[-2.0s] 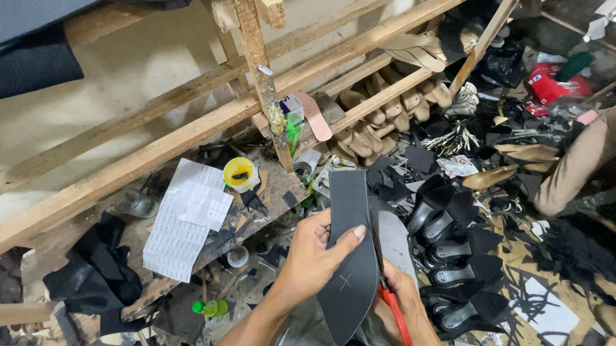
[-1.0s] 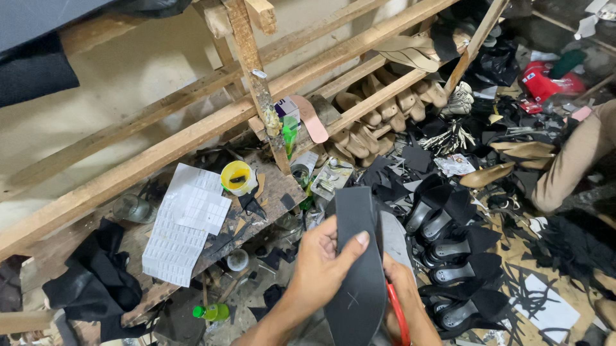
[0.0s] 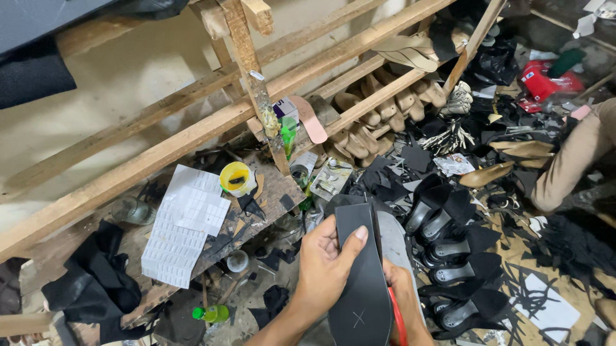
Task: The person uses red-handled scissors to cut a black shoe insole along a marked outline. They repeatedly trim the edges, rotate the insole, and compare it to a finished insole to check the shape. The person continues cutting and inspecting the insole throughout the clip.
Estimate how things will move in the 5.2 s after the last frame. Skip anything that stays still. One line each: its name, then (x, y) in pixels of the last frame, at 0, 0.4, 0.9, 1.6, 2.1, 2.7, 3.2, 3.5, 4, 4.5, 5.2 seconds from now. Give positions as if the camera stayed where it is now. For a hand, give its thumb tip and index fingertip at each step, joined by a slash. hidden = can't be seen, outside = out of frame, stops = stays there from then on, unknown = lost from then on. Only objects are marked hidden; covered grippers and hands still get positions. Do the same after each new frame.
black flat insole marked with an X: (362, 284) (355, 273) (369, 245) (411, 231) (363, 234) (353, 242) (352, 245) (352, 244) (338, 226) (331, 219) (320, 221)
red-handled scissors: (391, 293) (389, 302) (352, 336) stops
black shoe with glossy molded sole: hidden hidden (341, 260) (341, 260) (335, 244) (334, 248) (335, 251) (337, 249) (325, 233) (327, 227) (328, 226)
left hand: (362, 231)/(366, 224) (351, 222)/(354, 215) (325, 216)/(319, 194) (339, 220)/(330, 217) (329, 219)/(336, 195) (348, 232)/(342, 188) (347, 236)/(344, 190) (345, 235)/(344, 191) (330, 213)/(318, 167) (310, 195)/(300, 163) (292, 192)/(288, 162)
right hand: (364, 278)/(354, 272) (359, 281)/(350, 278) (359, 306)/(360, 278) (400, 252)/(406, 236) (368, 252)/(374, 232) (361, 262)/(383, 235) (361, 266)/(384, 237) (360, 266)/(383, 238) (342, 281)/(368, 257) (345, 270)/(363, 253) (334, 270)/(349, 248)

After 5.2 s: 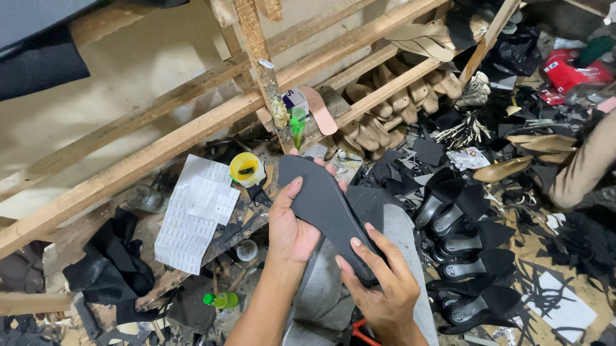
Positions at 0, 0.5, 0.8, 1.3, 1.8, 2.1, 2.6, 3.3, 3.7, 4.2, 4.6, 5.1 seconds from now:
black flat insole marked with an X: (327, 211) (340, 217) (342, 215) (340, 204) (338, 216) (358, 223) (358, 213) (383, 210) (382, 199) (380, 195) (367, 188) (355, 191)
black shoe with glossy molded sole: (332, 213) (343, 232) (345, 232) (356, 223) (353, 217) (360, 234) (361, 221) (376, 219) (389, 214) (386, 209) (372, 203) (354, 204)
left hand: (299, 182)/(296, 152) (324, 184)/(326, 167) (331, 185)/(338, 173) (343, 218)/(348, 213) (331, 210)/(334, 205) (358, 220)/(359, 214) (322, 198)/(328, 194) (316, 211)/(324, 207) (319, 195)/(329, 177) (317, 194)/(329, 180) (333, 193)/(343, 185) (357, 219)/(357, 212)
right hand: (340, 260)/(356, 239) (359, 251)/(358, 226) (358, 245)/(349, 243) (355, 248)/(354, 245) (357, 256)/(361, 252) (365, 258)/(364, 245) (402, 228)/(400, 216) (425, 208)/(413, 196) (424, 203)/(413, 198) (418, 203)/(405, 201) (404, 208)/(401, 199) (368, 235)/(384, 221)

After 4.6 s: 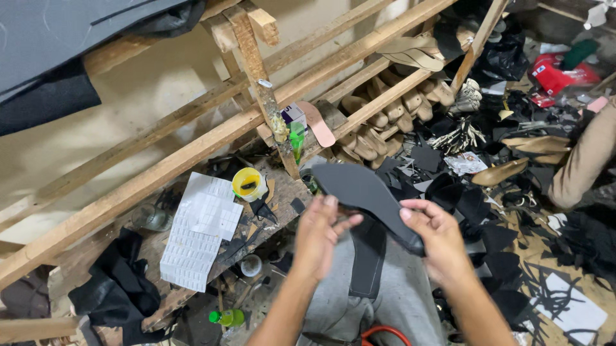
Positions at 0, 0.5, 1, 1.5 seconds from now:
black flat insole marked with an X: (368, 197) (357, 200) (382, 214) (407, 205)
black shoe with glossy molded sole: (373, 211) (355, 213) (358, 247) (365, 250)
left hand: (335, 203)/(344, 195) (360, 228)/(359, 220) (352, 242)/(356, 238) (359, 255)/(359, 243)
right hand: (405, 214)/(402, 206) (372, 243)/(386, 229) (400, 240)/(403, 230) (423, 240)/(428, 228)

